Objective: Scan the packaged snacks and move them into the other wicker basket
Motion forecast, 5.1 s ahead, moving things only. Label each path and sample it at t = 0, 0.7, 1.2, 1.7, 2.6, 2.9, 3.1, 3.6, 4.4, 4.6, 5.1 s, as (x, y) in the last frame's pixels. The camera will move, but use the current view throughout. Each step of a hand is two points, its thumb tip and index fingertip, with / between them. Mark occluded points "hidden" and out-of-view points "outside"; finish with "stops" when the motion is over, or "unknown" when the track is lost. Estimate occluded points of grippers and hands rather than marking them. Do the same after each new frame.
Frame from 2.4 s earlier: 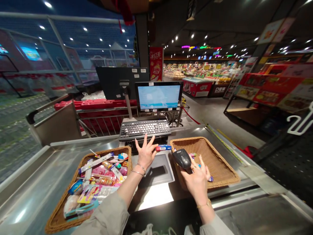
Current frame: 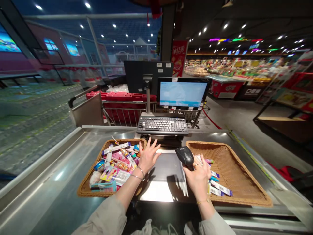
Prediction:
black handheld barcode scanner: (185, 156) (165, 156) (161, 157) (160, 156) (161, 156) (161, 156) (162, 157) stops
flat pink and white snack packet: (122, 177) (122, 177) (122, 177) (122, 180) (125, 173) (128, 165) (131, 161) (136, 156) (142, 153) stops
left hand: (160, 153)/(161, 146) (129, 161)/(132, 154) (114, 175)/(118, 163) (111, 184)/(120, 169) (124, 181)/(126, 168) (126, 173)/(128, 159) (129, 169)/(130, 155) (136, 164)/(136, 151) (142, 161)/(141, 149) stops
right hand: (185, 165)/(186, 160) (166, 166)/(166, 161) (163, 166)/(162, 161) (161, 165)/(161, 162) (162, 165)/(162, 161) (163, 165)/(163, 161) (164, 166)/(163, 162) (164, 167)/(163, 163) stops

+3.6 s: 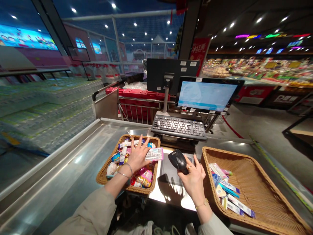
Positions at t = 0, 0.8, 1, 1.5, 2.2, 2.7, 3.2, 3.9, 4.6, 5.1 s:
black handheld barcode scanner: (178, 161) (176, 160) (176, 160) (176, 160) (186, 161) (201, 166) (219, 173) (258, 190) (282, 208) (250, 184)
flat pink and white snack packet: (154, 154) (159, 153) (159, 152) (161, 152) (169, 151) (181, 153) (198, 158) (221, 170) (233, 180) (233, 180)
left hand: (151, 161)/(151, 149) (157, 159)/(157, 147) (157, 159)/(157, 147) (158, 159)/(159, 147) (166, 158)/(165, 146) (177, 159)/(178, 146) (191, 162)/(195, 150) (211, 168)/(220, 159) (226, 168)/(240, 164) (210, 163)/(217, 153)
right hand: (180, 170)/(179, 166) (181, 171)/(178, 166) (181, 171)/(178, 167) (181, 172)/(178, 167) (190, 173)/(188, 165) (203, 177)/(202, 170) (219, 183)/(220, 176) (256, 202)/(258, 197) (280, 219)/(287, 215) (248, 193)/(252, 188)

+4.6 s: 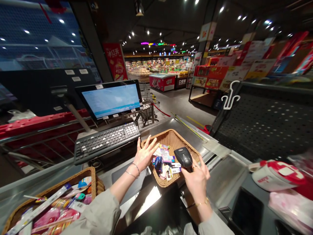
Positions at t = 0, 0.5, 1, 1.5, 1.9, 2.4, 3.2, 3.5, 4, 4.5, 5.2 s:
black handheld barcode scanner: (183, 158) (167, 156) (140, 162) (122, 171) (115, 176) (111, 179) (108, 183) stops
pink bottle-shaped candy pack: (49, 217) (49, 217) (49, 217) (49, 217) (49, 217) (49, 217) (49, 217) (49, 217) (49, 217) (63, 225) (63, 214)
left hand: (155, 154)/(160, 145) (142, 160)/(143, 148) (114, 177)/(114, 163) (88, 197)/(89, 183) (66, 215)/(68, 198) (51, 232)/(53, 216) outside outside outside outside (46, 230)/(45, 229)
right hand: (184, 166)/(186, 160) (167, 164)/(169, 158) (143, 170)/(144, 162) (125, 181)/(126, 174) (118, 185)/(119, 177) (115, 189)/(114, 182) (112, 193)/(112, 188) (113, 193)/(112, 187) (113, 194)/(112, 188) (114, 193)/(113, 186) (114, 192)/(113, 186)

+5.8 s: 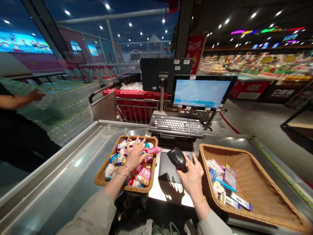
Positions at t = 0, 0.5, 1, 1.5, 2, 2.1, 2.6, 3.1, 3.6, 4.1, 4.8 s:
black handheld barcode scanner: (177, 158) (182, 160) (185, 162) (186, 163) (187, 164) (187, 164) (186, 165) (185, 164) (185, 164) (188, 164) (209, 167)
pink bottle-shaped candy pack: (154, 151) (166, 149) (174, 149) (174, 149) (176, 149) (176, 149) (175, 147) (172, 146) (172, 146) (174, 145) (189, 147)
left hand: (147, 153)/(146, 153) (160, 152)/(159, 151) (166, 151)/(167, 150) (168, 151)/(167, 150) (170, 151)/(169, 150) (170, 151)/(169, 149) (169, 150)/(169, 148) (167, 148)/(167, 146) (166, 147)/(167, 145) (169, 147)/(169, 145) (184, 148)/(185, 146)
right hand: (179, 168)/(178, 163) (185, 171)/(184, 166) (189, 173)/(187, 166) (190, 174)/(187, 166) (191, 177)/(188, 168) (192, 177)/(188, 168) (192, 178)/(187, 167) (191, 176)/(186, 167) (190, 177)/(186, 166) (193, 176)/(189, 167) (212, 179)/(210, 168)

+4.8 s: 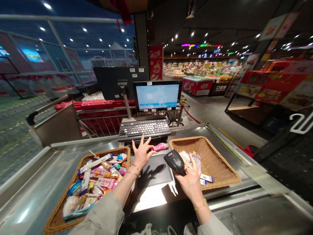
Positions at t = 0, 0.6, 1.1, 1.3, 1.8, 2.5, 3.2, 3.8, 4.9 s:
black handheld barcode scanner: (174, 161) (190, 161) (203, 164) (208, 166) (201, 164) (168, 159) (147, 162) (142, 163) (143, 166)
pink bottle-shaped candy pack: (160, 148) (172, 149) (181, 152) (188, 172) stops
left hand: (153, 150)/(154, 148) (168, 152)/(167, 148) (178, 153)/(179, 150) (184, 155)/(188, 148) (180, 153)/(180, 143) (150, 156)/(150, 146) (120, 168)/(118, 158) (109, 169)/(107, 172) (111, 180)/(111, 179)
right hand: (177, 171)/(175, 162) (190, 170)/(191, 162) (203, 173)/(203, 166) (207, 174)/(209, 167) (200, 172)/(202, 165) (170, 168)/(170, 160) (149, 170)/(148, 166) (145, 173)/(144, 168) (147, 176)/(146, 171)

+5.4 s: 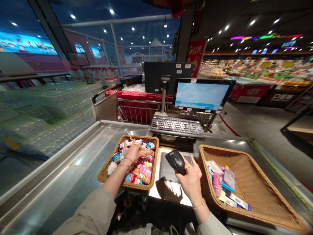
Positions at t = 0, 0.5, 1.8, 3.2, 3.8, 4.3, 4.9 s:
black handheld barcode scanner: (175, 161) (175, 160) (175, 160) (181, 162) (181, 162) (182, 160) (179, 160)
slim orange candy tube with white label: (147, 152) (155, 147) (163, 144) (169, 146) (170, 144) (165, 146) (158, 150)
left hand: (145, 153)/(142, 153) (154, 148)/(151, 149) (161, 145)/(160, 146) (166, 147)/(166, 148) (167, 146)/(167, 147) (162, 147)/(162, 149) (160, 150)/(158, 153)
right hand: (178, 170)/(177, 165) (180, 171)/(177, 165) (183, 169)/(179, 163) (187, 170)/(184, 163) (188, 170)/(185, 162) (189, 170)/(186, 162) (186, 171)/(182, 163)

